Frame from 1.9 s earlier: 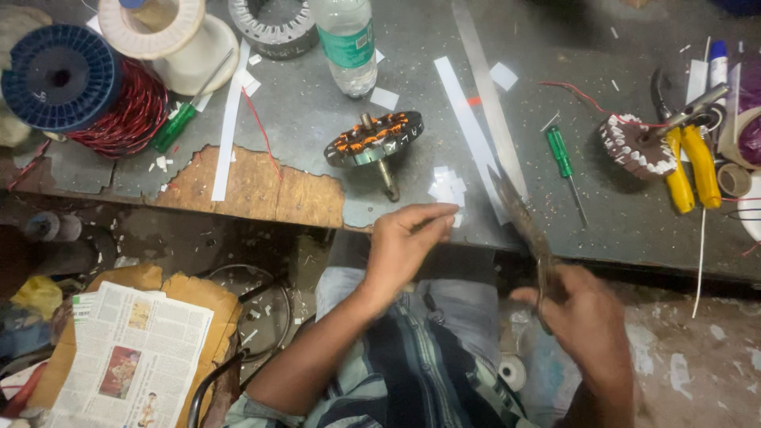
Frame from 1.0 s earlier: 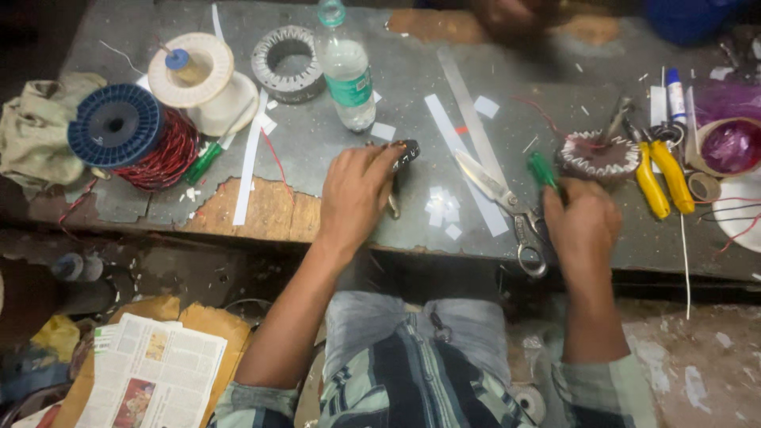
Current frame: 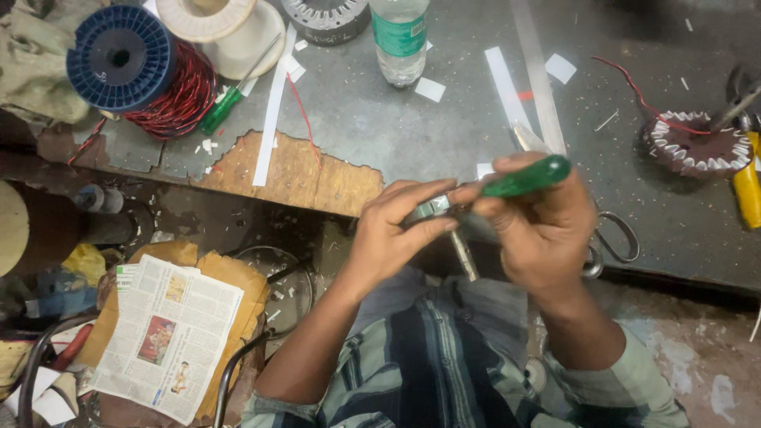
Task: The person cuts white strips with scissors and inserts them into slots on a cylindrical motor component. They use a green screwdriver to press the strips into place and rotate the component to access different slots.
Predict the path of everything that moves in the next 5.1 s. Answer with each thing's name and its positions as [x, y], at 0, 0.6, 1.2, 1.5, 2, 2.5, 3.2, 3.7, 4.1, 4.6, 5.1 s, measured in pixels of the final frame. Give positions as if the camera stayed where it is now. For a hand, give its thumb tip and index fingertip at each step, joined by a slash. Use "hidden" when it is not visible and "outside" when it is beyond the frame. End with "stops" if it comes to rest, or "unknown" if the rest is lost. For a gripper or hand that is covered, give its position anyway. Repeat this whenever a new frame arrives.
copper-wound motor stator with shaft: [440, 207] [448, 202] [451, 204] [443, 200] [447, 201] [448, 200] [445, 202] [446, 206] [446, 220] [454, 241] [456, 234]
green-handled screwdriver: [499, 188] [586, 194] [601, 217] [611, 171] [612, 184] stops
small white paper piece: [498, 221] [498, 221] [498, 221] [498, 221] [493, 244] [462, 209] [448, 216] hidden hidden hidden hidden
left hand: [450, 226]/[447, 182] [449, 222]/[444, 190] [455, 222]/[450, 187] [446, 221]/[440, 188] [447, 221]/[442, 186] [446, 222]/[443, 187] [442, 226]/[441, 190] [441, 224]/[436, 196] [444, 241]/[441, 209] [446, 277]/[450, 246] [455, 261]/[453, 230]
right hand: [486, 207]/[504, 173] [565, 204]/[591, 177] [618, 215]/[584, 212] [595, 178]/[606, 165] [503, 244]/[499, 234] [486, 214]/[482, 203] [465, 225]/[463, 218] [460, 221]/[459, 193] [461, 235]/[459, 202] [470, 260]/[470, 244] [507, 231]/[522, 192]

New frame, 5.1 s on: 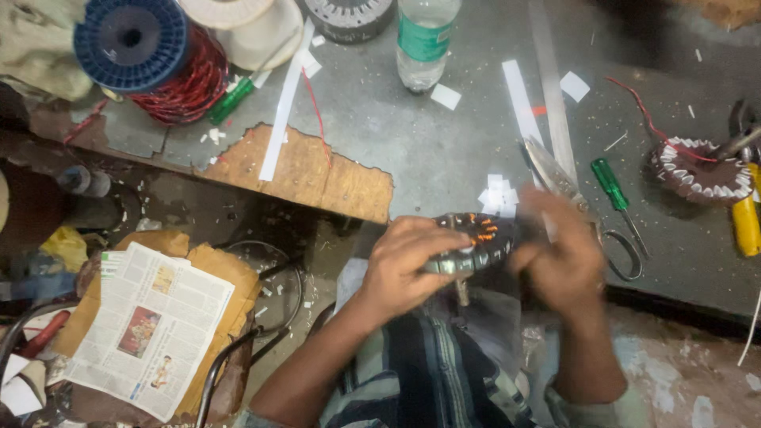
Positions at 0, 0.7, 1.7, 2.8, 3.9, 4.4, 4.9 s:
copper-wound motor stator with shaft: [466, 244] [456, 217] [453, 221] [453, 214] stops
green-handled screwdriver: [620, 202] [562, 299] [484, 324] [539, 230] [584, 207] [629, 221] [634, 195]
left hand: [466, 271]/[467, 240] [457, 236]/[447, 203] [447, 239]/[442, 207] [455, 234]/[441, 200] [456, 232]/[454, 200] stops
right hand: [518, 244]/[535, 206] [540, 290]/[575, 279] [454, 290]/[453, 291] [527, 247]/[550, 198] [567, 214]/[598, 171] [606, 210]/[622, 195] [552, 215]/[559, 211]

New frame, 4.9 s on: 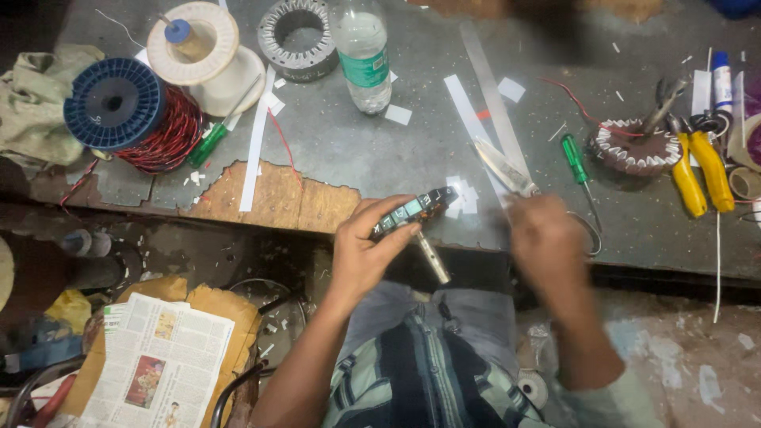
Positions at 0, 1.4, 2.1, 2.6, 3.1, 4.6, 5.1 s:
copper-wound motor stator with shaft: [413, 210] [413, 210] [415, 212] [413, 210] [411, 212] [412, 216] [422, 253]
left hand: [416, 230]/[408, 201] [417, 229]/[412, 196] [418, 230]/[415, 200] [414, 226]/[411, 198] [410, 231]/[410, 202] [410, 230]/[406, 207] [425, 288]/[422, 265]
right hand: [509, 207]/[515, 202] [453, 215]/[448, 204] [447, 216]/[438, 213] [428, 227]/[427, 222] [497, 306]/[482, 276] [429, 225]/[425, 201] [440, 277]/[437, 254]

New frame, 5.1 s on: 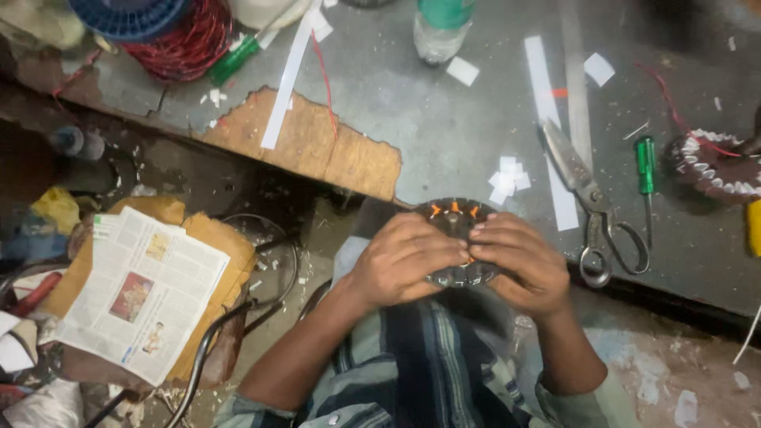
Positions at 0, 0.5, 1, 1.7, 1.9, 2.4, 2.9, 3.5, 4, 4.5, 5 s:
copper-wound motor stator with shaft: [459, 243] [460, 241] [459, 239] [458, 238] [458, 239] [461, 238] [454, 213] [460, 198] [467, 201] [465, 205] [455, 191]
green-handled screwdriver: [647, 188] [647, 188] [647, 188] [647, 188] [647, 188] [647, 188] [643, 181] [580, 300] [523, 302] [485, 313] [617, 251]
left hand: [456, 281]/[459, 256] [460, 282]/[464, 255] [458, 275]/[462, 248] [450, 298]/[458, 222] [448, 270]/[455, 216] [452, 258]/[466, 222] [460, 231]/[452, 199] [452, 214]/[447, 185] [456, 217]/[452, 185] [457, 224]/[452, 190] [437, 215]/[440, 177]
right hand: [473, 272]/[477, 248] [471, 260]/[479, 246] [471, 257]/[478, 241] [472, 261]/[483, 237] [470, 261]/[480, 240] [468, 263]/[479, 234] [637, 186]/[654, 179] [553, 284]/[578, 280] [487, 279]/[492, 288] [450, 283]/[455, 283] [613, 242]/[631, 227]

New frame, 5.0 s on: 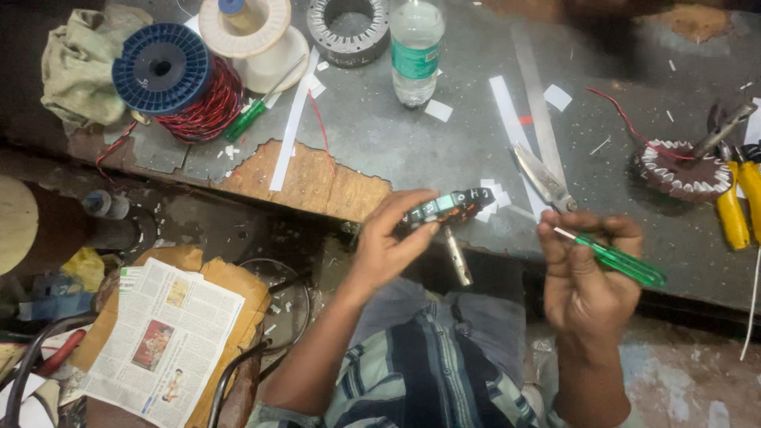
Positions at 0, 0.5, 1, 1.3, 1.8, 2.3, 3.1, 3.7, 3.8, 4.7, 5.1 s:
copper-wound motor stator with shaft: [447, 206] [453, 210] [461, 211] [459, 206] [458, 209] [452, 209] [463, 219] [467, 217] [468, 214] [461, 211] [452, 212]
green-handled screwdriver: [591, 247] [515, 209] [534, 229] [571, 198] [514, 262] [588, 183] stops
small white paper piece: hidden hidden hidden hidden hidden hidden [514, 244] [484, 225] [485, 224] [467, 223] [458, 223]
left hand: [433, 228]/[433, 195] [454, 229]/[447, 192] [460, 228]/[457, 199] [457, 227]/[452, 198] [456, 228]/[452, 199] [451, 229]/[446, 198] [460, 238]/[456, 206] [467, 234]/[463, 202] [466, 233]/[464, 197] [454, 234]/[470, 191] [452, 231]/[450, 201]
right hand: [588, 240]/[603, 227] [505, 226]/[524, 187] [519, 236]/[539, 206] [571, 207]/[586, 179] [505, 249]/[504, 239] [553, 197]/[557, 200] [516, 249]/[516, 238] [502, 231]/[498, 219] [503, 231]/[499, 221] [476, 237]/[469, 227] [469, 228]/[464, 199]

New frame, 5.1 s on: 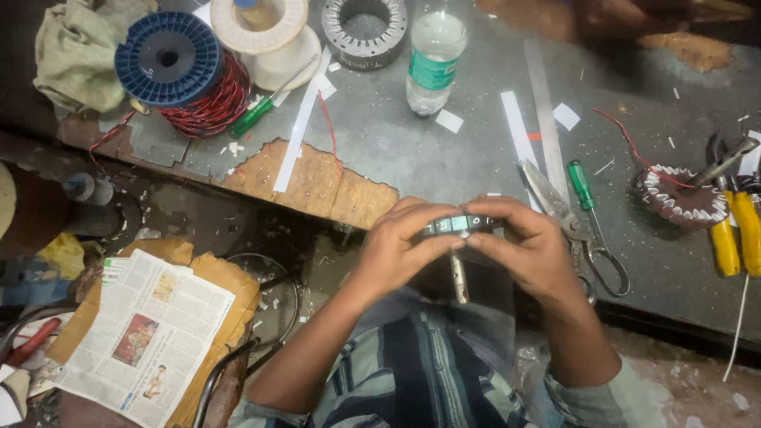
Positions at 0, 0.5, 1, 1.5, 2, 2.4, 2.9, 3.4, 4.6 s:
copper-wound motor stator with shaft: [458, 224] [460, 227] [459, 241] [464, 258] [457, 245] [457, 218] [458, 229] [464, 233] [462, 235]
green-handled screwdriver: [587, 204] [587, 204] [587, 204] [587, 204] [587, 204] [627, 210] [523, 303] [502, 305] [530, 318]
left hand: [458, 244]/[457, 212] [461, 242]/[459, 214] [461, 257]/[463, 228] [460, 291]/[465, 258] [452, 259]/[451, 234] [451, 241]/[445, 212] [454, 244]/[450, 217] [461, 248]/[455, 219] [460, 249]/[453, 222]
right hand: [474, 241]/[470, 211] [477, 239]/[473, 215] [476, 255]/[474, 229] [482, 274]/[487, 256] [548, 221]/[558, 200] [603, 213]/[620, 207] [501, 293]/[505, 293] [475, 285]/[478, 284] [515, 313]/[515, 309]

